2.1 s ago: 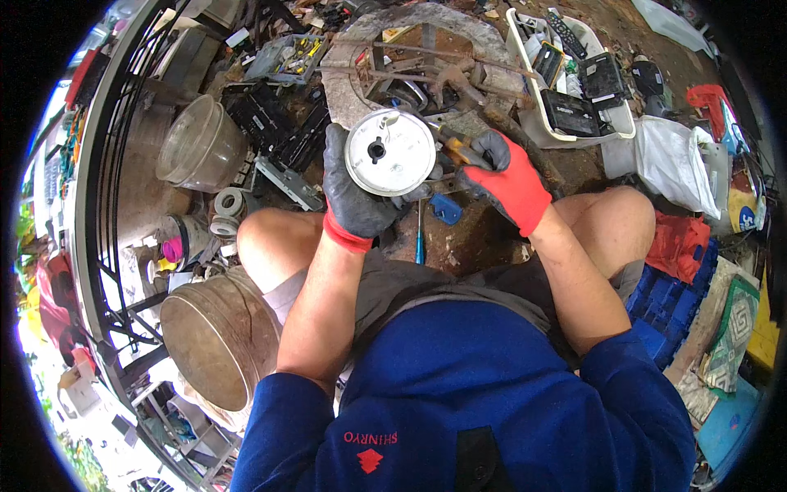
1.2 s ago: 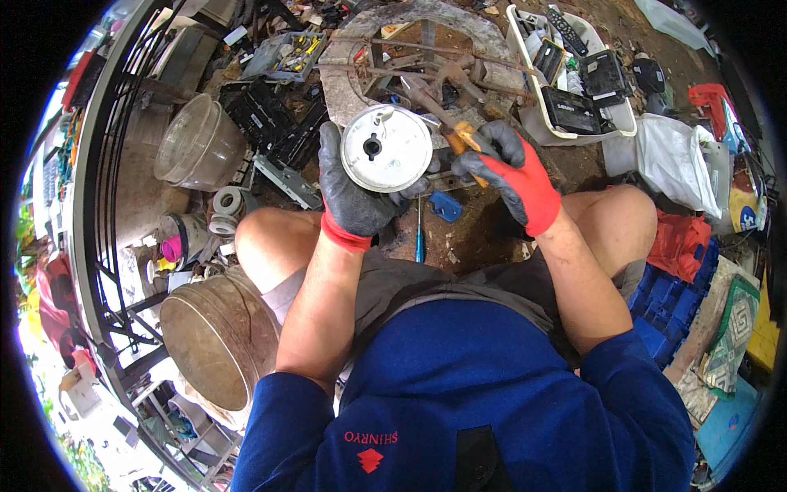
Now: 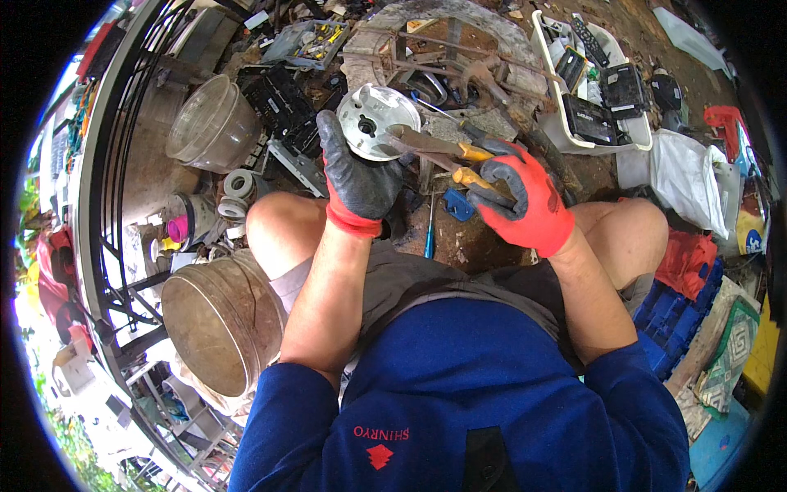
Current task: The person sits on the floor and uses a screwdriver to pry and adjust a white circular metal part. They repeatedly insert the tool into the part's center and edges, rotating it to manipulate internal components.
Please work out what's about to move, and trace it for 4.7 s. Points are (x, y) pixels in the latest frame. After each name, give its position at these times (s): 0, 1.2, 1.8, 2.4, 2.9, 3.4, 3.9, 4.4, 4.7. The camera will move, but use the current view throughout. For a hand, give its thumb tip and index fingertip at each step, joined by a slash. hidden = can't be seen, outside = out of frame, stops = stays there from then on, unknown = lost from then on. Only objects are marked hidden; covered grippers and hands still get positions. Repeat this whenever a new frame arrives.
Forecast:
white round metal part: (378, 122) (389, 124) (402, 146) (398, 165) (405, 163) (372, 144) (341, 146) (357, 152) (359, 155)
orange-handled metal snips: (453, 159) (446, 164) (458, 176) (460, 175) (475, 157) (518, 106) (497, 110) stops
left hand: (316, 117)/(371, 88) (327, 121)/(384, 96) (355, 127)/(401, 103) (363, 120)/(407, 130) (357, 114)/(426, 122) (314, 115)/(394, 99) (275, 128)/(352, 89) (288, 128)/(372, 95) (291, 127)/(380, 95)
right hand: (479, 202)/(486, 165) (476, 208)/(477, 170) (475, 212)/(486, 183) (474, 211)/(479, 182) (490, 196)/(498, 170) (527, 139)/(545, 120) (503, 149)/(509, 117) (495, 151)/(496, 123) (492, 144)/(498, 116)

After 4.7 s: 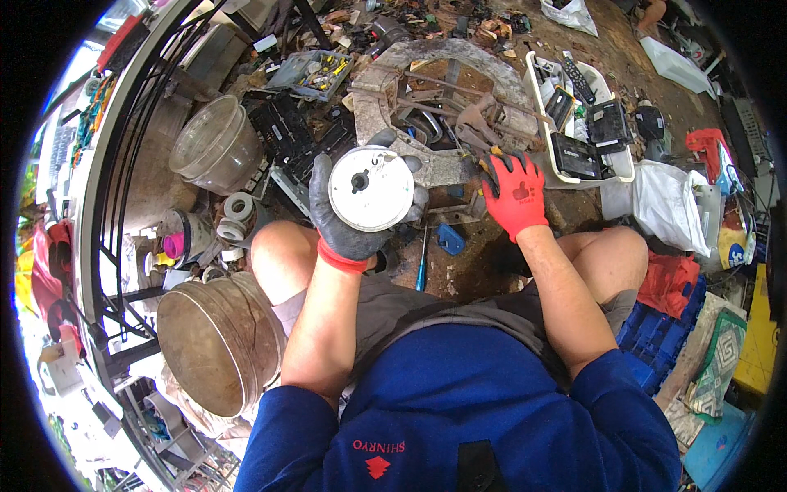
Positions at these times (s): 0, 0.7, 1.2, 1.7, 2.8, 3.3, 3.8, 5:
white round metal part: (370, 188) (375, 192) (375, 195) (452, 222) (488, 200) (497, 179) (488, 178) (478, 207)
black and yellow loop-end screwdriver: hidden hidden hidden hidden hidden hidden (302, 55) (518, 176)
left hand: (309, 156)/(393, 134) (314, 157)/(405, 140) (316, 157)/(406, 140) (432, 182)/(466, 186) (320, 83)/(313, 80) (317, 85)/(310, 82) (285, 72)/(279, 71) (476, 216)/(468, 174)
right hand: (486, 182)/(493, 156) (485, 184)/(493, 156) (483, 181)/(494, 152) (452, 254)/(459, 179) (474, 233)/(477, 172) (477, 211)/(483, 154) (475, 217)/(484, 149) (501, 186)/(480, 184)

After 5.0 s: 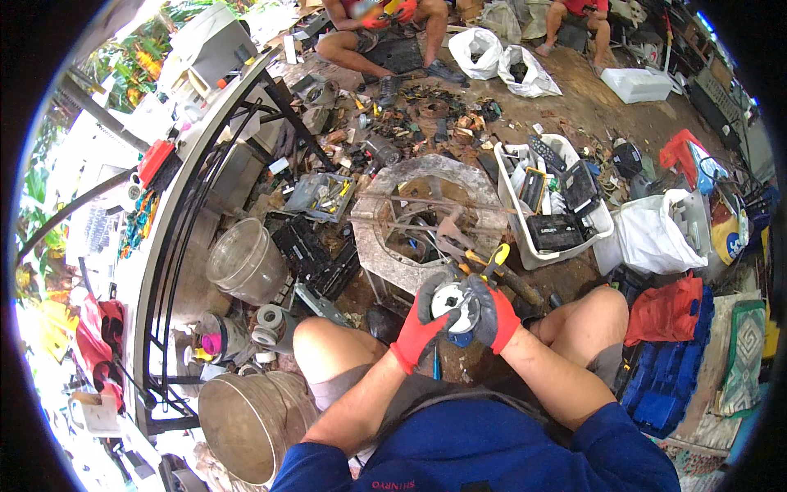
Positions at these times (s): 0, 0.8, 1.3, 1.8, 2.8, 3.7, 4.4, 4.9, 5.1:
white round metal part: (456, 306) (423, 293) (413, 291) (410, 293) (381, 274) (384, 275) (390, 280) stops
black and yellow loop-end screwdriver: (486, 272) (465, 284) (449, 309) (440, 322) (435, 295) (432, 310) (437, 313) (435, 315) (429, 306)
left hand: (454, 314)/(444, 280) (423, 299)/(418, 278) (413, 297)/(423, 285) (405, 295)/(423, 286) (384, 282)/(371, 261) (385, 283)/(373, 263) (386, 292)/(372, 268) stops
right hand: (472, 284)/(456, 286) (451, 292)/(448, 280) (438, 318)/(428, 295) (435, 332)/(425, 300) (450, 315)/(443, 287) (446, 335)/(447, 303) (449, 315)/(441, 325) (440, 328)/(438, 306) (438, 331)/(438, 309)

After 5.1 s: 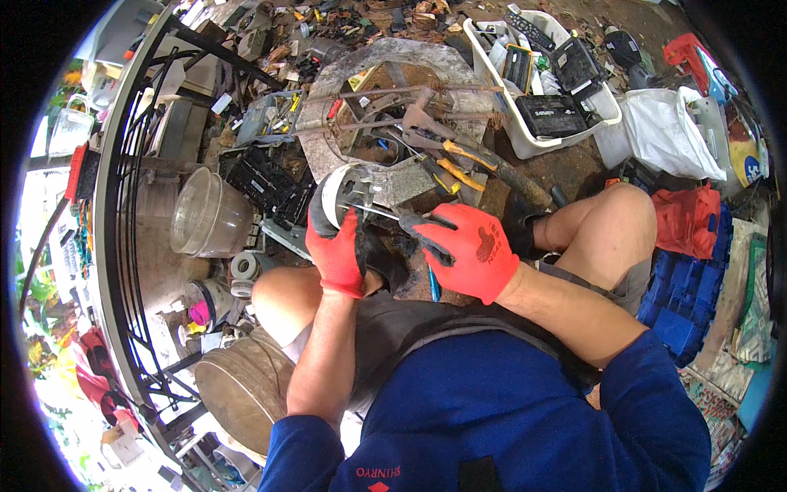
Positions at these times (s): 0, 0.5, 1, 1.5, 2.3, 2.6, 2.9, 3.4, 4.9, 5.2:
white round metal part: (352, 197) (342, 199) (346, 197) (351, 197) (362, 199) (367, 199) (378, 197) (377, 200) (379, 195) (390, 199)
black and yellow loop-end screwdriver: (406, 221) (412, 225) (417, 221) (422, 220) (418, 225) (435, 228) (423, 224) (416, 228) (432, 240) (433, 242)
left hand: (349, 209)/(329, 185) (342, 211)/(323, 191) (347, 206)/(326, 186) (354, 206)/(331, 183) (367, 212)/(339, 185) (372, 214)/(345, 184) (381, 216)/(355, 187) (382, 217)/(360, 187) (380, 210)/(370, 187) (386, 216)/(372, 187)
right hand: (424, 253)/(419, 225) (425, 243)/(424, 210) (425, 237)/(430, 209) (428, 237)/(430, 216) (435, 237)/(438, 222) (437, 239)/(432, 218) (428, 232)/(429, 232) (424, 237)/(430, 227) (420, 234)/(412, 241) (420, 237)/(413, 244)

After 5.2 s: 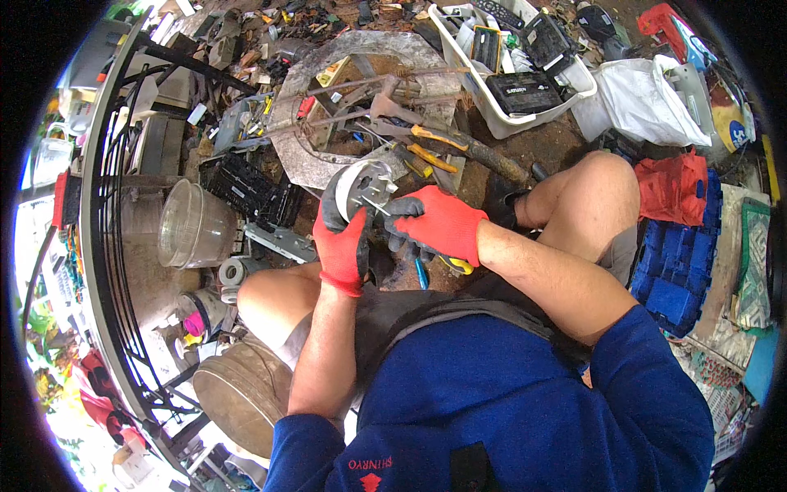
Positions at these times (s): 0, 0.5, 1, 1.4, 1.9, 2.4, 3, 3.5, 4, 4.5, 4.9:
white round metal part: (363, 189) (362, 190) (363, 191) (364, 192) (365, 192) (365, 191) (365, 192) (368, 192) (376, 194) (374, 206) (375, 209)
black and yellow loop-end screwdriver: (408, 229) (408, 230) (407, 231) (414, 224) (396, 208) (395, 211) (395, 211) (398, 207) (405, 206) (422, 212) (433, 211)
left hand: (360, 207)/(344, 179) (363, 209)/(346, 180) (363, 209)/(344, 180) (368, 211)/(344, 178) (368, 208)/(345, 177) (366, 208)/(344, 180) (366, 210)/(344, 184) (371, 211)/(345, 178) (367, 202)/(356, 177) (360, 200)/(372, 188) (364, 196)/(359, 173)
right hand: (395, 225)/(389, 232) (396, 230)/(386, 228) (398, 231)/(386, 227) (396, 219)/(392, 223) (401, 215)/(399, 208) (401, 216)/(399, 210) (399, 217)/(398, 213) (404, 214)/(404, 205) (405, 211)/(402, 184) (402, 219)/(401, 202) (402, 227)/(391, 201)

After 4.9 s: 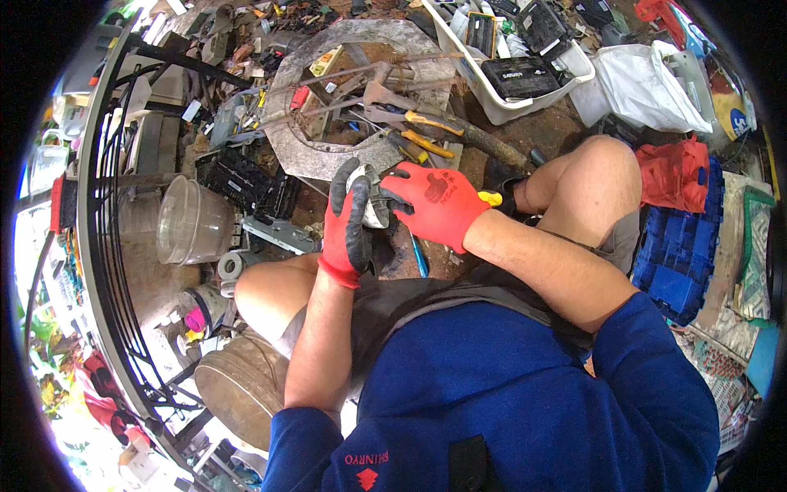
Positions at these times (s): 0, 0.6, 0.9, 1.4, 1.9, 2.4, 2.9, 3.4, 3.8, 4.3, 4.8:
white round metal part: (371, 196) (372, 199) (366, 198) (369, 202) (377, 211) (376, 212) (375, 217) (380, 222) (372, 212) stops
black and yellow loop-end screwdriver: (430, 197) (429, 191) (440, 190) (459, 189) (451, 181) (451, 181) (451, 181) (451, 181) (459, 180) (453, 184) hidden
left hand: (359, 183)/(355, 160) (354, 182)/(377, 173) (329, 180)/(370, 170) (330, 180)/(382, 171) (343, 183)/(389, 179) (343, 183)/(395, 182) (356, 194)/(400, 189) (388, 219)/(409, 191) (338, 182)/(390, 177) (353, 185)/(401, 184) (334, 175)/(391, 170)
right hand: (398, 213)/(388, 188) (398, 207)/(384, 175) (395, 198)/(377, 175) (385, 220)/(370, 189) (386, 230)/(371, 207) (385, 222)/(374, 194) (383, 217)/(368, 186) (392, 235)/(372, 211) (388, 222)/(373, 196) (388, 229)/(369, 205) (381, 210)/(372, 183)

